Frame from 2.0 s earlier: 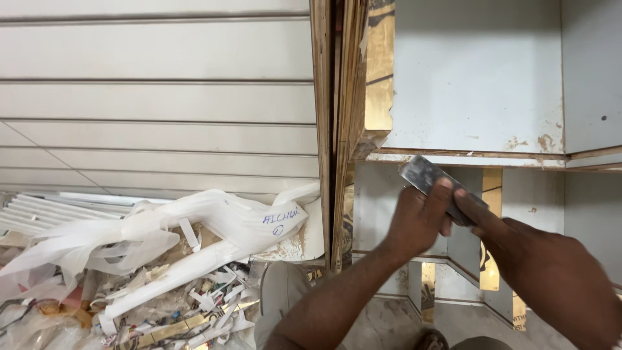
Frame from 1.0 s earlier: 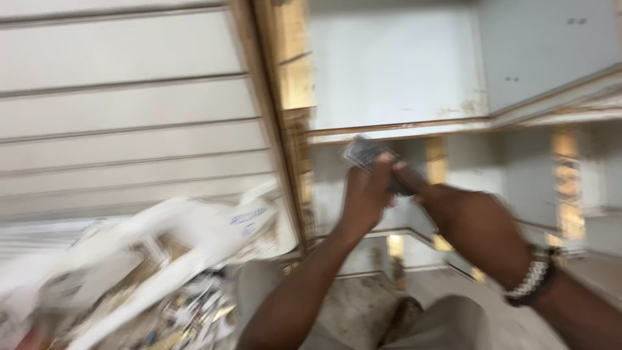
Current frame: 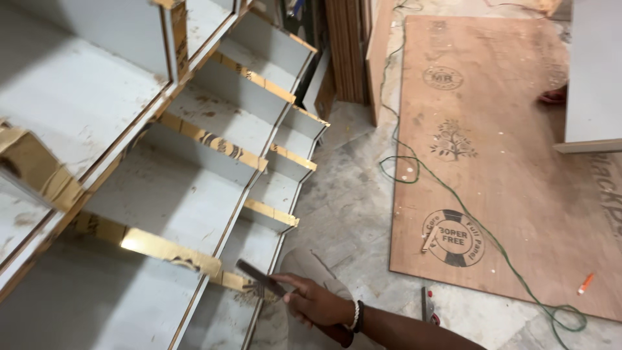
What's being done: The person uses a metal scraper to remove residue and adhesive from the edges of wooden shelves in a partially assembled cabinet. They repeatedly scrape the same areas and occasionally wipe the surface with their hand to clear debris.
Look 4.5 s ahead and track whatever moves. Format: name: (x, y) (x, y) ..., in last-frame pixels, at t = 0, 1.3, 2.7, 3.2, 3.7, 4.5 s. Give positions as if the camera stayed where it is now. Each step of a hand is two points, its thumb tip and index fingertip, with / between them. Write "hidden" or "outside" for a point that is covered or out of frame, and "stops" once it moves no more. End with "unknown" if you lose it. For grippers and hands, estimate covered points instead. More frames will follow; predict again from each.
metal scraper with wooden handle: (277, 289) (329, 184) hidden hidden (283, 285) (351, 277)
right hand: (286, 294)/(273, 277) (332, 192)/(327, 191) unknown

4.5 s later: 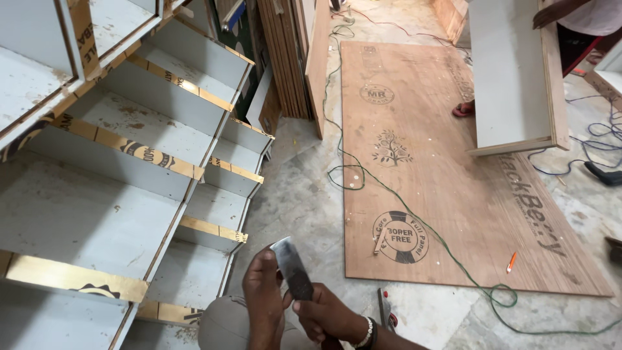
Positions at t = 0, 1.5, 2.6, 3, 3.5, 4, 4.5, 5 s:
metal scraper with wooden handle: (298, 282) (269, 281) (310, 274) (295, 298) (295, 294) (301, 283) stops
left hand: (268, 254)/(281, 254) (261, 273)/(272, 275) (306, 258)/(313, 265) (282, 277)/(290, 279) (282, 273)/(293, 280) (290, 266)/(301, 272) (288, 262)/(300, 270) (294, 263)/(303, 277)
right hand: (294, 305)/(288, 309) (263, 304)/(267, 311) (319, 264)/(315, 288) (295, 276)/(291, 297) (298, 274)/(297, 300) (305, 266)/(299, 291) stops

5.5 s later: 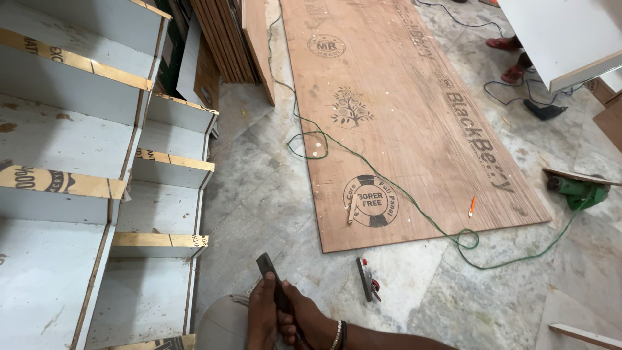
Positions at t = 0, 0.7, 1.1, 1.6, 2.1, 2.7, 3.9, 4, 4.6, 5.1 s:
metal scraper with wooden handle: (280, 295) (283, 288) (288, 287) (288, 295) (282, 310) (288, 318) outside outside outside outside
left hand: (268, 272)/(281, 287) (275, 267)/(284, 277) (276, 265)/(286, 272) (272, 266)/(287, 280) (264, 283)/(275, 287) (267, 289)/(281, 290) outside outside unknown
right hand: (283, 280)/(286, 310) (288, 272)/(292, 309) (294, 271)/(293, 302) (294, 277)/(289, 306) (287, 290)/(293, 327) (295, 301)/(301, 329) outside outside outside outside

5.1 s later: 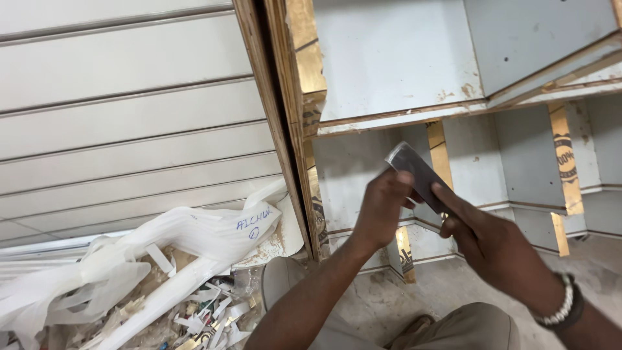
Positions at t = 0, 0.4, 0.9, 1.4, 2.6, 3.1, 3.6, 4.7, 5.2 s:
metal scraper with wooden handle: (432, 192) (420, 159) (422, 159) (422, 157) (413, 161) (408, 160) (400, 159) (396, 164) (392, 161)
left hand: (405, 171)/(417, 180) (406, 135)/(418, 156) (404, 136)/(417, 158) (405, 136)/(418, 154) (396, 136)/(405, 156) (393, 136)/(402, 156) (386, 137)/(396, 159) (382, 137)/(393, 153) (380, 135)/(389, 152)
right hand: (446, 227)/(438, 181) (458, 201)/(434, 156) (469, 206)/(433, 161) (468, 202)/(434, 156) (453, 202)/(426, 158) (453, 202)/(423, 159) (434, 204)/(413, 160) (420, 203)/(401, 154) (417, 200)/(401, 157)

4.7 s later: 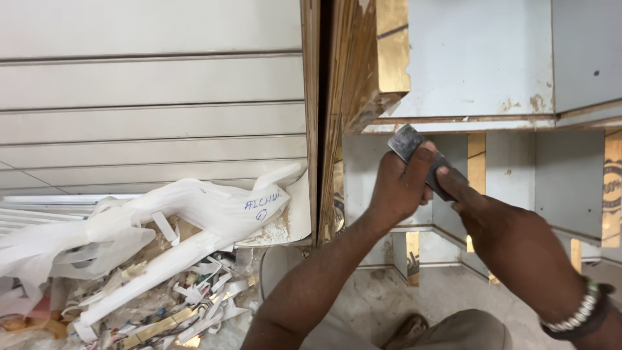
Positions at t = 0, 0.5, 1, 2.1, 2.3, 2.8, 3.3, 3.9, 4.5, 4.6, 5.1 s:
metal scraper with wooden handle: (438, 173) (434, 169) (438, 166) (439, 164) (436, 163) (432, 166) (423, 162) (418, 164) (413, 162) (414, 161) (412, 155)
left hand: (429, 142)/(436, 160) (426, 140)/(432, 159) (425, 137)/(432, 157) (427, 134)/(436, 160) (423, 134)/(431, 159) (417, 137)/(425, 158) (413, 135)/(421, 156) (406, 138)/(413, 160) (402, 137)/(412, 162) (402, 137)/(411, 160) (401, 131)/(412, 159)
right hand: (458, 219)/(446, 163) (455, 215)/(445, 167) (455, 211)/(447, 164) (469, 212)/(452, 159) (465, 212)/(448, 166) (459, 214)/(444, 163) (461, 213)/(442, 162) (447, 217)/(431, 163) (447, 214)/(428, 156) (446, 213)/(428, 160) (454, 210)/(431, 159)

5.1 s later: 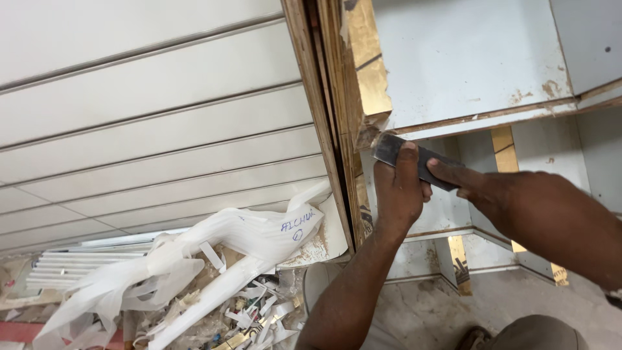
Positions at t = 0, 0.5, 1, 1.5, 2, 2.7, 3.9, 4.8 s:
metal scraper with wooden handle: (426, 164) (423, 165) (502, 263) (590, 286) (473, 174) (450, 156) (460, 162) (441, 158)
left hand: (410, 143)/(426, 167) (409, 149)/(427, 171) (386, 163)/(375, 129) (382, 175)/(373, 168) (461, 162)/(478, 190) (440, 142)/(462, 167) (439, 140)/(461, 166) (425, 141)/(451, 167)
right hand: (480, 213)/(446, 165) (476, 213)/(442, 165) (513, 294)/(507, 266) (599, 324)/(591, 284) (489, 210)/(470, 159) (499, 204)/(468, 157) (490, 204)/(464, 156) (474, 199)/(450, 155)

